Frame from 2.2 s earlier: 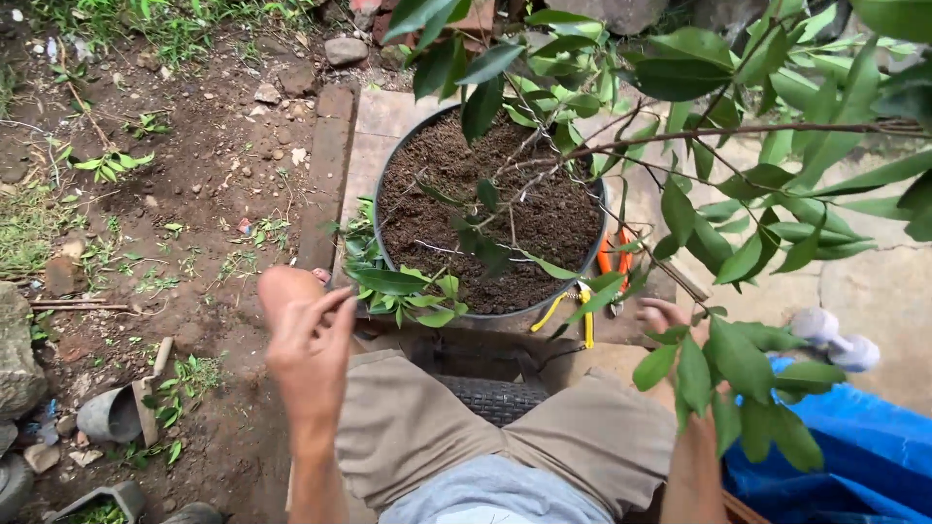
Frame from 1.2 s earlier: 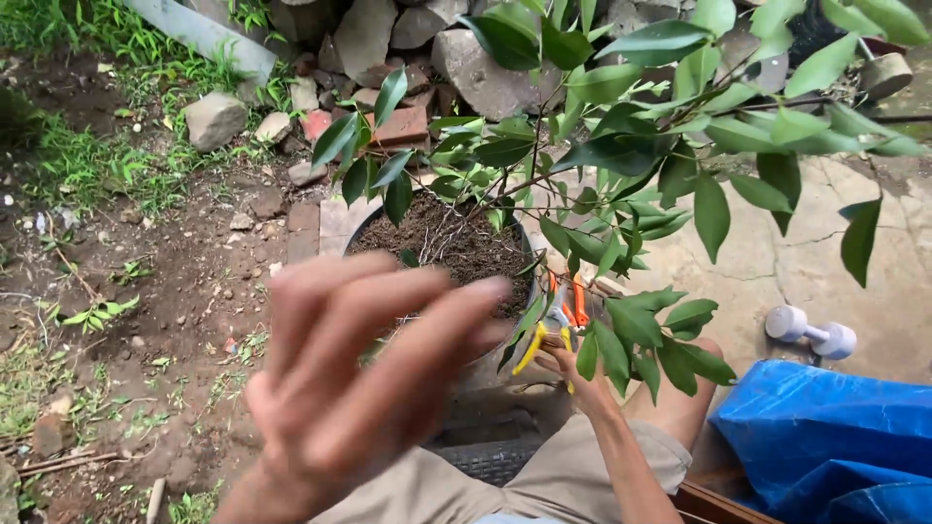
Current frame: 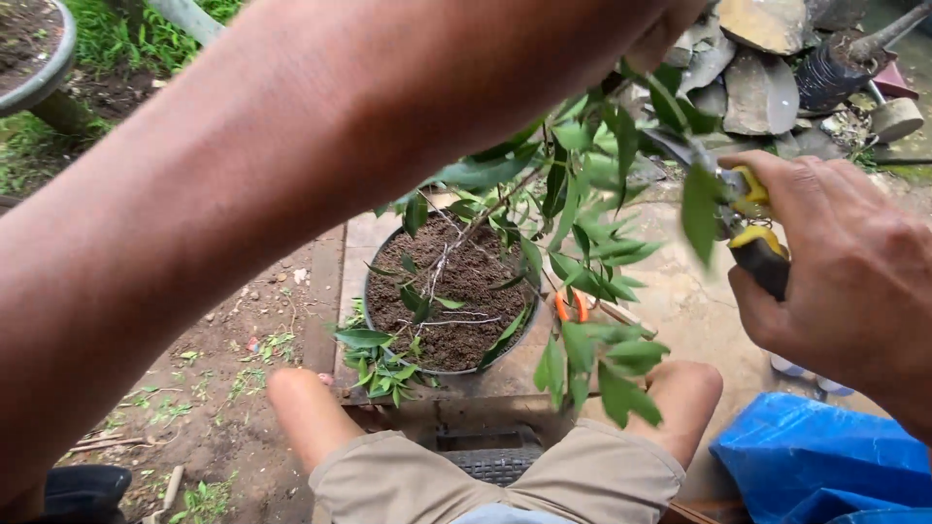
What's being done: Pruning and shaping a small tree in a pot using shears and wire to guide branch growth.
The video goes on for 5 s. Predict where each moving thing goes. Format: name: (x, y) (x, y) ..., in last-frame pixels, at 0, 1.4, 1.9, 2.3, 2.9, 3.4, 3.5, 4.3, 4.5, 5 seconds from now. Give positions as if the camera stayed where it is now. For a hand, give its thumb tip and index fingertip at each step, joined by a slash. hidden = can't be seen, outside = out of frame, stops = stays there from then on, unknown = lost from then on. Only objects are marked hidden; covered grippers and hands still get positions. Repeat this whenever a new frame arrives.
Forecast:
yellow-handled pruning shears: (735, 204) (786, 108) (909, 178) (771, 337) (708, 352) (725, 334) (741, 329) (777, 387) (764, 384) (799, 339)
left hand: (576, 21)/(585, 65) (677, 53)/(637, 51) outside (298, 360)/(300, 355) (359, 346)/(366, 366) (296, 391)/(305, 355) (285, 413)/(324, 381) (873, 176)/(858, 181) (795, 220)/(783, 224) (775, 152)/(754, 148)
right hand: (748, 261)/(735, 153) (718, 217)/(749, 116) (779, 252)/(812, 203) (759, 373)/(738, 344) (730, 373)/(719, 342) (720, 370)/(702, 342) (728, 376)/(713, 341) (713, 403)/(697, 367) (707, 402)/(693, 364) (716, 362)/(708, 316)

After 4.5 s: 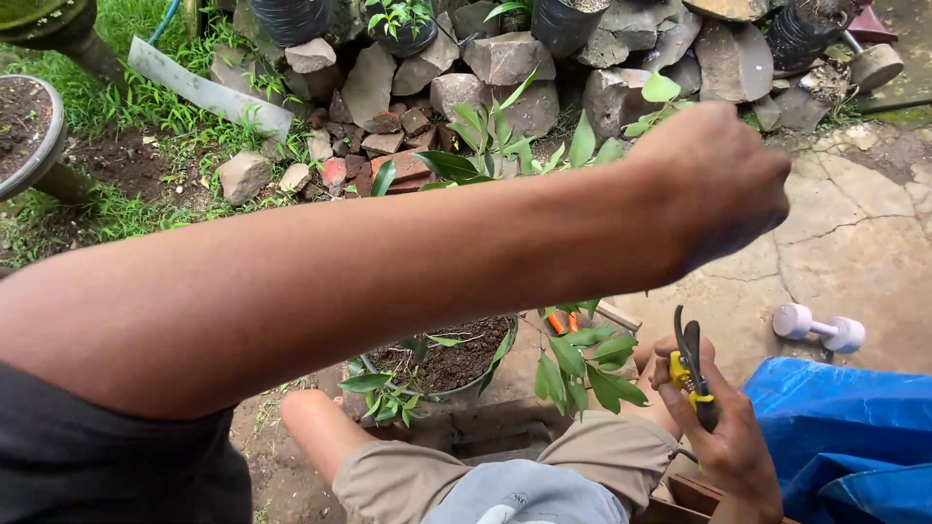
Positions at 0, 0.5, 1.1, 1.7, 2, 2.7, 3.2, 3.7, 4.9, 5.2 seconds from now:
yellow-handled pruning shears: (690, 373) (693, 336) (650, 243) (651, 243) (658, 246) (646, 237) (648, 238) (670, 249) (642, 346) (660, 345)
left hand: (716, 218)/(710, 221) (684, 164)/(667, 161) (622, 114)/(609, 135) (611, 131)/(606, 140) (623, 128)/(612, 139) (628, 119)/(621, 130) (617, 114)/(606, 130) (593, 116)/(607, 120) (368, 395)/(382, 373) (355, 389)/(349, 376)
right hand: (669, 386)/(658, 351) (668, 350)/(659, 309) (647, 277)/(659, 212) (651, 271)/(662, 212) (655, 276)/(665, 213) (648, 267)/(658, 210) (656, 266)/(659, 216) (671, 270)/(684, 228) (616, 353)/(617, 325) (633, 350)/(633, 322)

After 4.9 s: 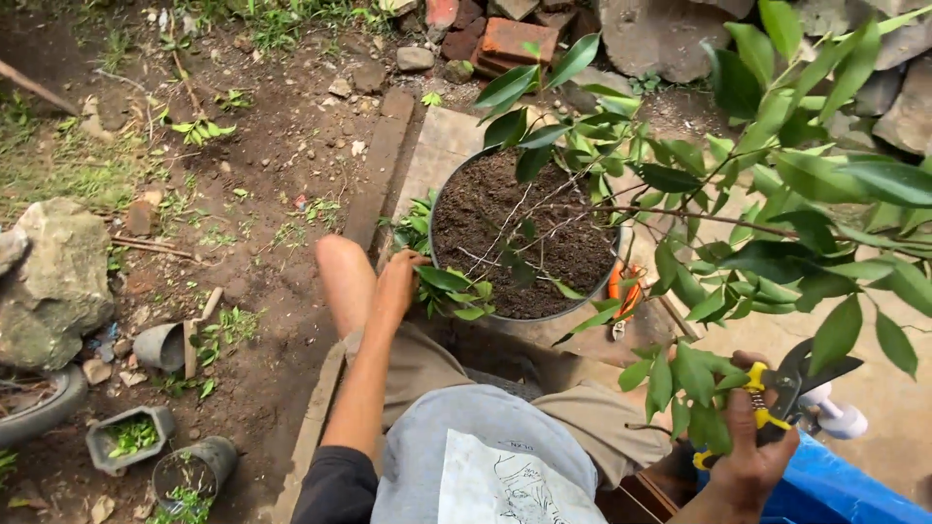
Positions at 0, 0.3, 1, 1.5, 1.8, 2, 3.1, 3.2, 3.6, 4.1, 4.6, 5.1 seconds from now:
yellow-handled pruning shears: (772, 399) (789, 407) (830, 411) (879, 378) (868, 370) (859, 361) (854, 342) (851, 344) (843, 346) (874, 355) (892, 351) outside
left hand: (407, 276)/(428, 262) (407, 270)/(404, 255) (625, 314)/(643, 281) outside outside outside outside outside outside outside (409, 269)/(408, 260) (442, 299)/(437, 298)
right hand: (739, 392)/(746, 360) (755, 396)/(763, 365) (789, 392)/(796, 376) (839, 365)/(885, 345) (830, 357)/(877, 342) (823, 348)/(880, 325) (808, 334)/(878, 313) (808, 336)/(872, 316) (806, 342)/(863, 331) (835, 350)/(893, 342) (862, 356)/outside (889, 348)/outside

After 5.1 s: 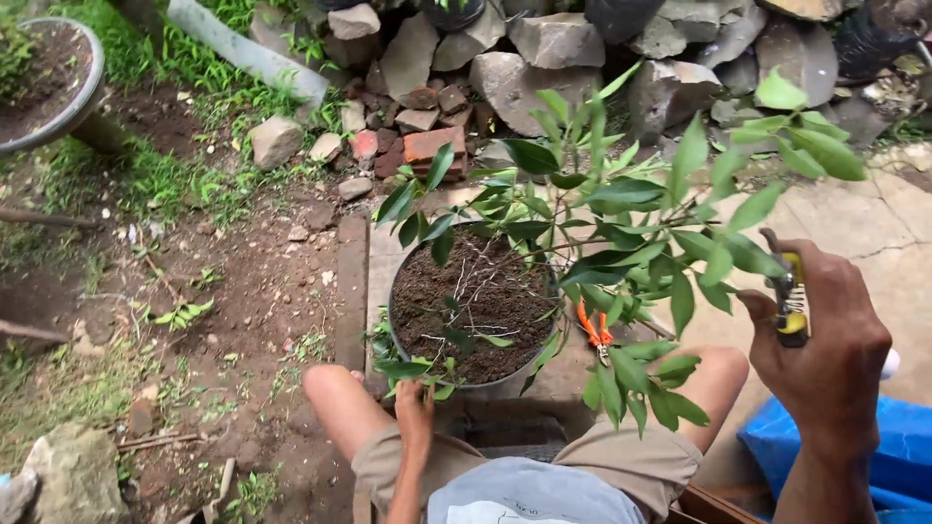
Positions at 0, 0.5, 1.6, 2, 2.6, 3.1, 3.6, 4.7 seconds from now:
yellow-handled pruning shears: (786, 288) (828, 266) (781, 199) (744, 178) (738, 172) (739, 178) (732, 179) (829, 193)
dark green leaf cuttings: hidden hidden (646, 167) (631, 148) (643, 136) (682, 140) (637, 152) (421, 216)
left hand: (432, 386)/(428, 386) (345, 346)/(339, 337) (665, 192)/(670, 181) (656, 173)/(663, 159) (682, 171)/(670, 155) (682, 162)/(671, 150) (681, 175)/(678, 160) (418, 189)/(418, 173)
right hand: (746, 289)/(781, 249) (814, 259)/(842, 222) (823, 223)/(824, 152) (789, 184)/(798, 139) (793, 183)/(804, 143) (801, 197)/(816, 157) (801, 215)/(797, 159) (838, 191)/(871, 193)

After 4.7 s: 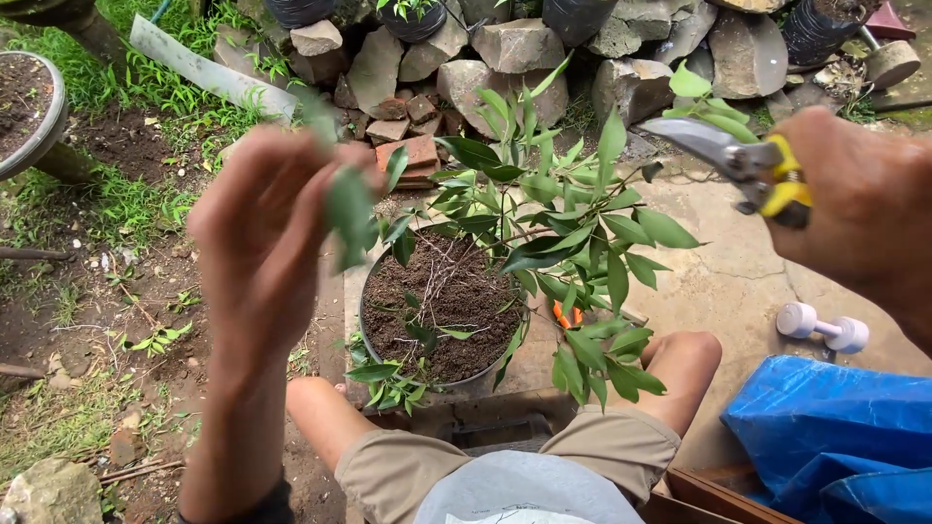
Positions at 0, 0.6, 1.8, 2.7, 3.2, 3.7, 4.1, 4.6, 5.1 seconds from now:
yellow-handled pruning shears: (748, 166) (754, 327) (772, 320) (755, 210) (700, 190) (691, 190) (692, 191) (727, 190) hidden
left hand: (340, 178)/(341, 163) (373, 396)/(364, 387) (281, 349)/(275, 341) (598, 214)/(584, 187) (587, 193)/(577, 173) (587, 189)/(579, 173) (586, 189)/(579, 170) (483, 209)/(469, 187) (325, 379)/(322, 377)
right hand: (756, 164)/(784, 163) (713, 330)/(718, 321) (727, 322)/(739, 308) (766, 236)/(772, 186) (737, 212)/(739, 164) (732, 215)/(735, 168) (735, 212)/(738, 176) (744, 195)/(768, 190) unknown

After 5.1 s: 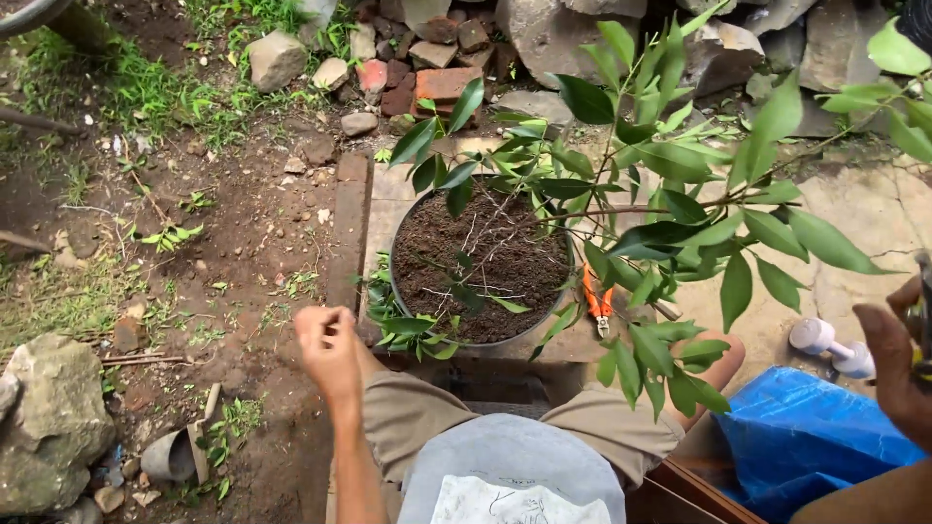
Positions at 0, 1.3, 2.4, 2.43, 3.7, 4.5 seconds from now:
yellow-handled pruning shears: hidden (800, 412) (853, 401) (858, 403) (761, 375) (733, 358)
left hand: (348, 314)/(344, 311) (347, 459)/(429, 409) (482, 344)/(497, 337) (483, 344)/(500, 337) (404, 262)/(414, 275) (447, 318)/(446, 334)

